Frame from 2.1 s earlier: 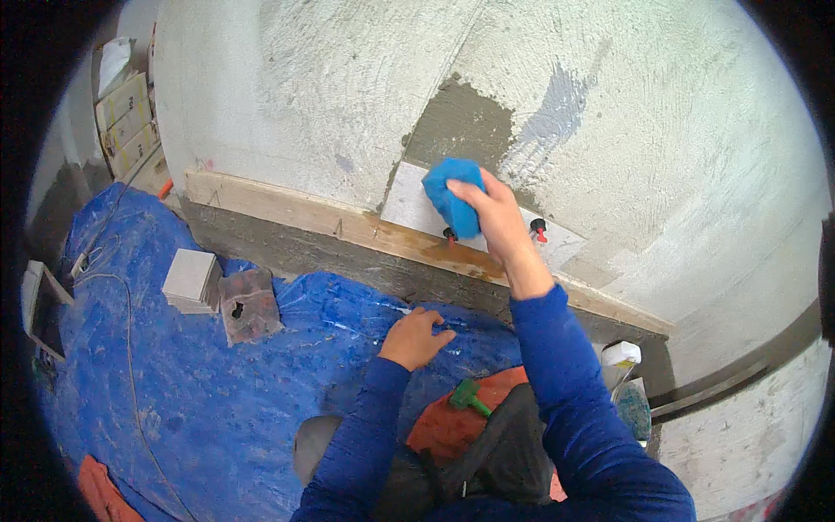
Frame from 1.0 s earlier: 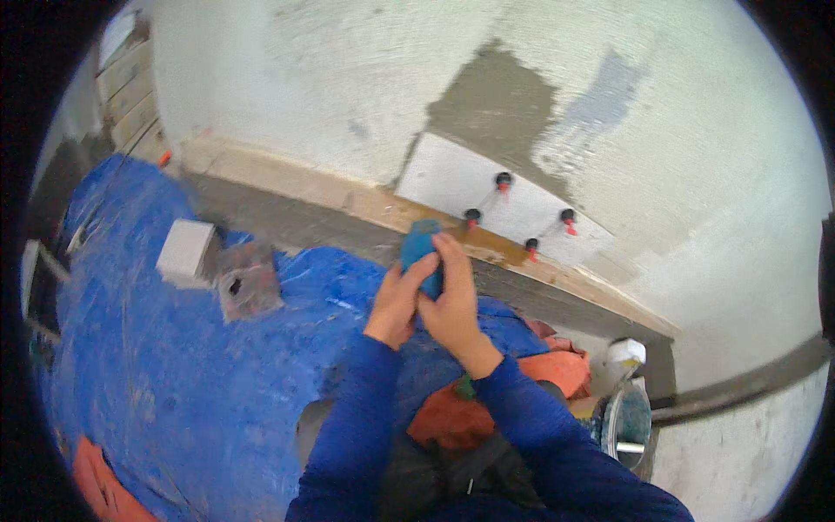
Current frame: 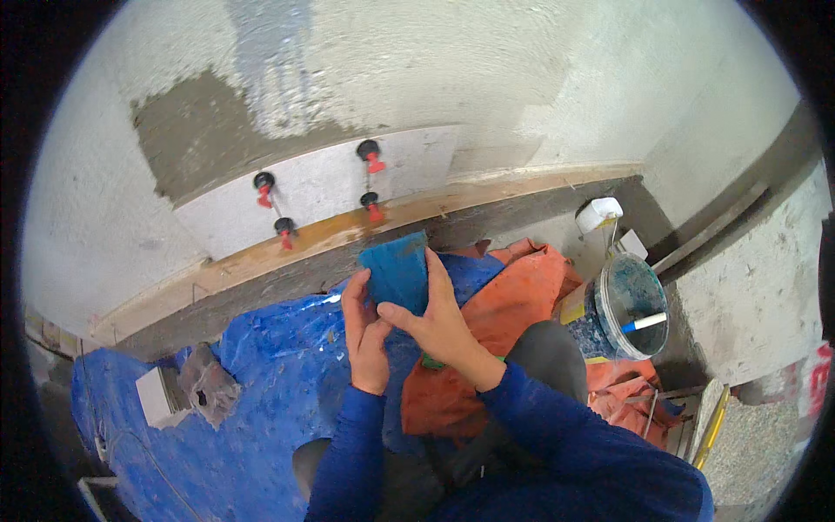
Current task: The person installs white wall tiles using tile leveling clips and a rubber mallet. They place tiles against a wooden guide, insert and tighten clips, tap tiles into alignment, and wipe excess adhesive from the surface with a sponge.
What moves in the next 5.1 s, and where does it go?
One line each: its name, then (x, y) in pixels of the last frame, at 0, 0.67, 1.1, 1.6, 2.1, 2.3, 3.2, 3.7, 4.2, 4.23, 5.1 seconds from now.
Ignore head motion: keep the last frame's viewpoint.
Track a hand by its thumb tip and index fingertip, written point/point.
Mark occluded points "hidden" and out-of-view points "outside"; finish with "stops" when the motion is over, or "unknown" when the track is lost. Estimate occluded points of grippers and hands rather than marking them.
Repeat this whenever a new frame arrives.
blue sponge: (397, 274) (441, 144) (443, 171) (414, 150) (409, 195) (414, 225) (379, 184) (401, 193) (395, 193) (398, 194) (316, 185)
left hand: (385, 318)/(361, 271) (381, 298)/(378, 272) (475, 410)/(465, 382) (507, 430)/(506, 400) (507, 447)/(505, 420) (509, 445)/(508, 420) (505, 459)/(503, 430) (479, 468)/(478, 442) (477, 468)/(475, 441) (476, 468)/(475, 440) (464, 473)/(465, 445)
right hand: (383, 312)/(430, 253) (433, 173)/(466, 127) (448, 201)/(447, 168) (401, 176)/(421, 133) (413, 225)/(401, 195) (428, 245)/(407, 224) (366, 189)/(389, 165) (386, 199)/(399, 175) (397, 211)/(391, 185) (399, 212)/(396, 183) (310, 208)/(328, 171)

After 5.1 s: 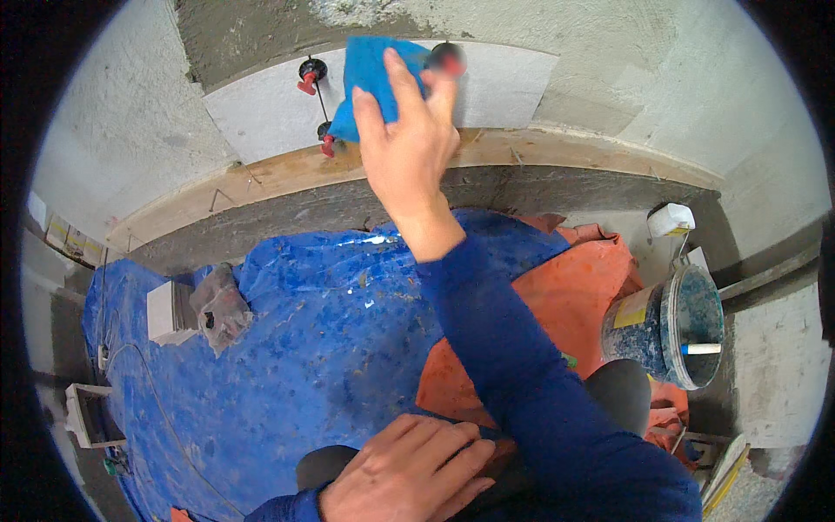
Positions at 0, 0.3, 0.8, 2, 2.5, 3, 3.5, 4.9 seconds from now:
blue sponge: (376, 82) (384, 153) (390, 106) (514, 106) (494, 59) (520, 128) (354, 220) (243, 127)
left hand: (478, 484)/(492, 449) (475, 486)/(488, 452) (474, 488)/(485, 452) (477, 486)/(488, 451) (483, 479)/(492, 444) (497, 481)/(506, 444) (417, 434)/(402, 400) (412, 462)/(409, 423)
right hand: (363, 108)/(392, 69) (371, 164)/(385, 133) (379, 131)/(388, 89) (491, 113)/(526, 95) (486, 81)/(501, 49) (496, 147)/(521, 119) (351, 229)/(372, 190) (256, 155)/(238, 119)

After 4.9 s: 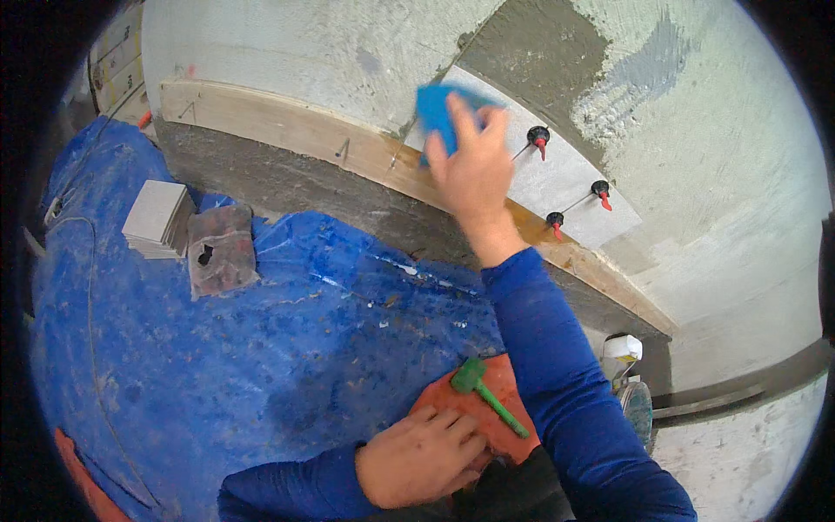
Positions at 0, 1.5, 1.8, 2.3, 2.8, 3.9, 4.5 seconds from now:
blue sponge: (447, 117) (639, 420) hidden hidden hidden hidden hidden
left hand: (471, 478)/(478, 442) (481, 482)/(486, 455) (561, 146)/(544, 116) outside (484, 108)/(446, 98) (499, 176)/(476, 194) (496, 174)/(477, 193)
right hand: (435, 147)/(452, 107) (647, 409)/(661, 407) (603, 430)/(606, 427) (627, 416)/(634, 410) (617, 252)/(625, 245) (579, 255)/(593, 243) (571, 248)/(586, 239)

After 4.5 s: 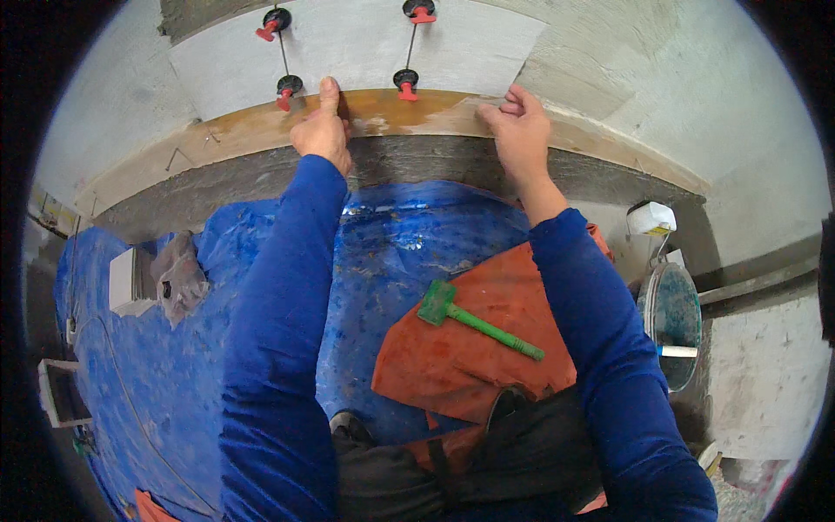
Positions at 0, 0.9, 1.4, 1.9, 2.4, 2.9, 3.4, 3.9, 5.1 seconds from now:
left hand: (327, 78)/(335, 106) (373, 74)/(347, 86) (377, 73)/(344, 88) (372, 69)/(354, 87) (383, 78)/(383, 93) (368, 84)/(369, 100) (374, 67)/(369, 74) (362, 57)/(363, 71) (373, 83)/(353, 29)
right hand: (481, 107)/(508, 90) (488, 88)/(505, 87) (471, 84)/(506, 91) (478, 79)/(506, 89) (481, 82)/(503, 89) (490, 83)/(507, 89) (514, 69)/(525, 69) (576, 42)/(579, 57) (501, 72)/(528, 52)

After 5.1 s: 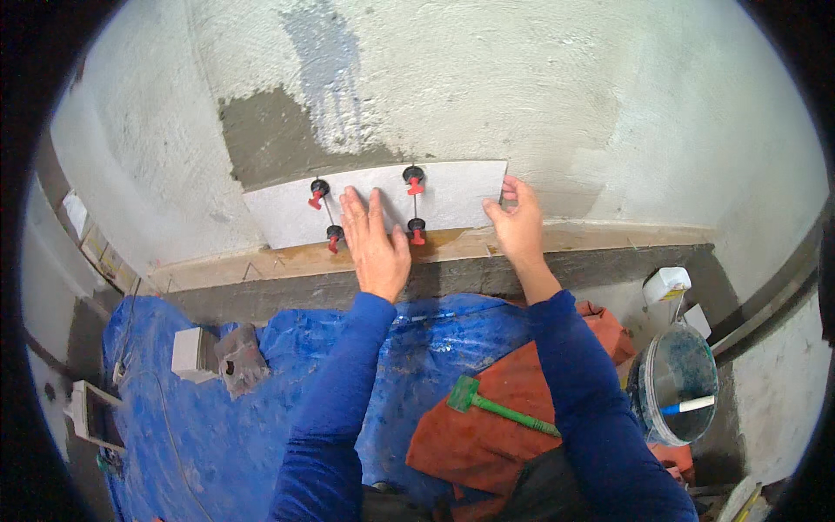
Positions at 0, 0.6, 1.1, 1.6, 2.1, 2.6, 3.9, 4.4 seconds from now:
left hand: (394, 229)/(373, 190) (325, 226)/(307, 224) (289, 231)/(262, 218) (279, 231)/(261, 217) (263, 229)/(252, 217) (278, 214)/(251, 217) (276, 212)/(250, 223) (267, 219)/(257, 220)
right hand: (487, 204)/(507, 179) (490, 203)/(505, 180) (498, 208)/(513, 185) (495, 209)/(511, 188) (476, 202)/(505, 189) (459, 199)/(505, 186) (462, 193)/(507, 187) (491, 190)/(521, 184)

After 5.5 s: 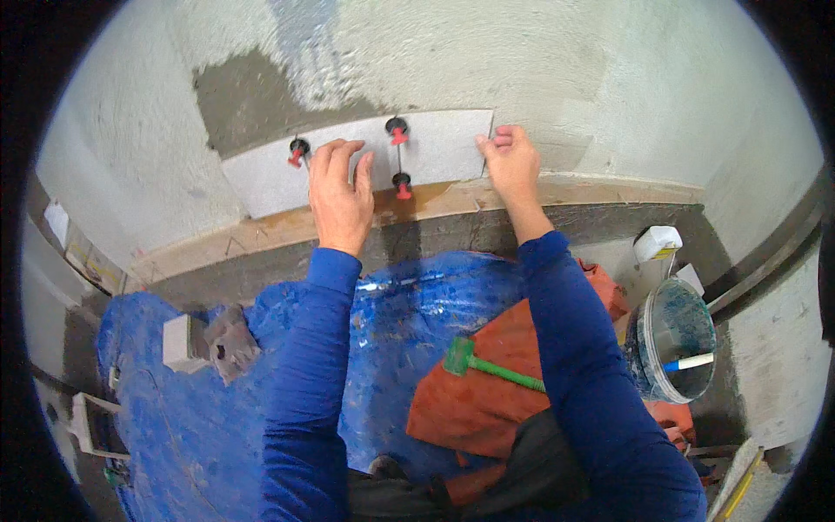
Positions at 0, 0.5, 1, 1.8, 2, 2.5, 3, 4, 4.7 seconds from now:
left hand: (365, 156)/(356, 145) (367, 146)/(365, 124) (273, 114)/(259, 106) (135, 150)/(145, 140) (134, 151)/(143, 142) (123, 151)/(134, 140) (138, 149)/(146, 136) (114, 186)/(131, 196) (88, 221)/(111, 229)
right hand: (479, 139)/(498, 134) (471, 142)/(488, 132) (560, 105)/(566, 110) (631, 83)/(645, 107) (631, 82)/(646, 106) (648, 75)/(665, 100) (652, 76)/(667, 99) (719, 118)/(728, 140) (692, 99)/(703, 121)

